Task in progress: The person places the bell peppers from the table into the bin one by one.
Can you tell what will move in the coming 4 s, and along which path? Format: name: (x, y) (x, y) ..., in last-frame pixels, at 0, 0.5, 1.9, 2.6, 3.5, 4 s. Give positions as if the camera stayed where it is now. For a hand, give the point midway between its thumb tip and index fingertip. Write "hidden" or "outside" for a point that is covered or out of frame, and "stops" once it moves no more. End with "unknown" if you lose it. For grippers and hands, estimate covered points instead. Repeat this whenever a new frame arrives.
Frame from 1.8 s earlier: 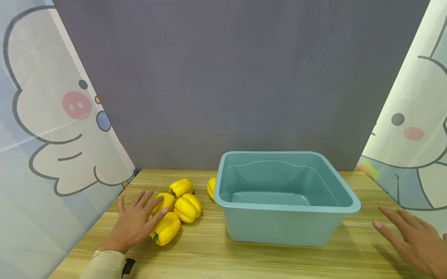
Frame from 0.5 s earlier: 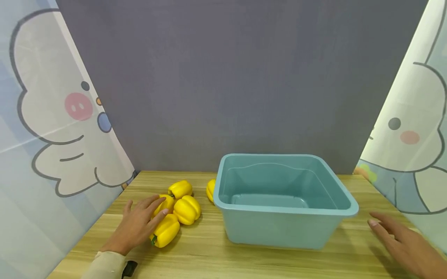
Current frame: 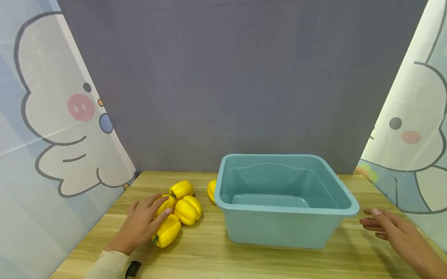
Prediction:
left hand: (165, 207) (168, 208) (173, 212) (178, 217) (165, 216) (162, 220)
right hand: (377, 214) (367, 208) (354, 184) (348, 185) (344, 189) (343, 189)

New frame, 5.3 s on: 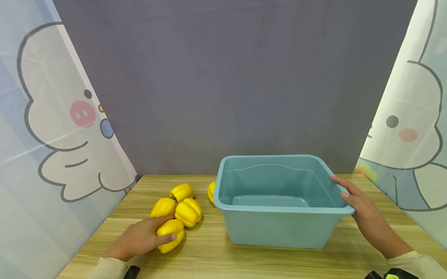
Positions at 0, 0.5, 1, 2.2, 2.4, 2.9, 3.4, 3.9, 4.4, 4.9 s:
yellow bell pepper: (170, 236) (173, 235) (173, 236) (180, 229) (180, 227) (181, 223) (188, 214) (191, 205) (188, 200) (188, 195)
left hand: (171, 231) (173, 235) (174, 237) (181, 226) (180, 224) (180, 219) (186, 210) (191, 201) (186, 196) (187, 190)

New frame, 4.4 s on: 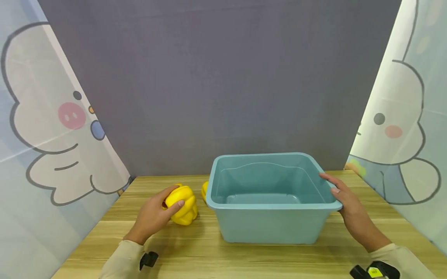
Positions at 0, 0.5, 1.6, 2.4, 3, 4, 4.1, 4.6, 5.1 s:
yellow bell pepper: (181, 201) (181, 195) (185, 188) (190, 184) (189, 182) (193, 180) (194, 180) (194, 174) (198, 170)
left hand: (179, 197) (180, 191) (182, 183) (186, 178) (185, 177) (189, 174) (190, 173) (192, 168) (196, 164)

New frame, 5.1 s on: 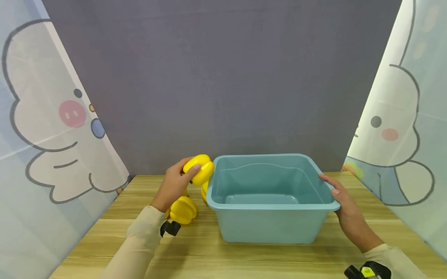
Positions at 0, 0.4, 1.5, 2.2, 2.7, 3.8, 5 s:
yellow bell pepper: (199, 170) (203, 169) (212, 167) (215, 166) (218, 166) (228, 164) (239, 159)
left hand: (197, 164) (201, 164) (211, 161) (215, 160) (219, 161) (231, 160) (243, 157)

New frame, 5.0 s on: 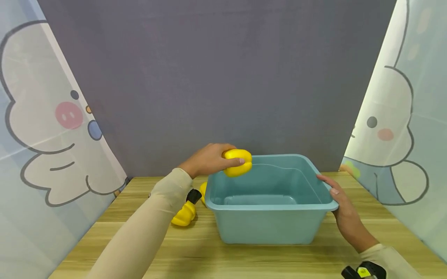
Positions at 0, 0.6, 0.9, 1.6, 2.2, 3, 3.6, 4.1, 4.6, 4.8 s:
yellow bell pepper: (237, 163) (253, 161) (260, 163) (271, 170) (276, 173) (272, 176) (270, 176) (270, 179) (268, 193) (268, 193)
left hand: (241, 160) (251, 160) (258, 163) (267, 171) (270, 174) (268, 174) (267, 176) (266, 178) (266, 173) (265, 171)

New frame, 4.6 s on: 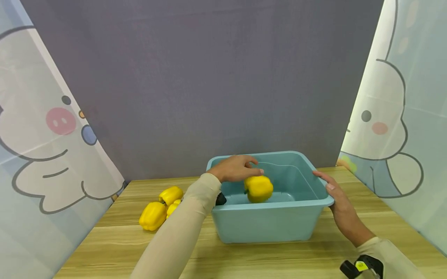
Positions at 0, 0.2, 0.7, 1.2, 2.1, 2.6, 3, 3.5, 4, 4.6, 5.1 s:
left hand: (262, 171) (261, 169) (260, 169) (259, 172) (259, 173) (258, 164) (255, 161) (250, 164) (242, 163) (226, 159) (212, 162)

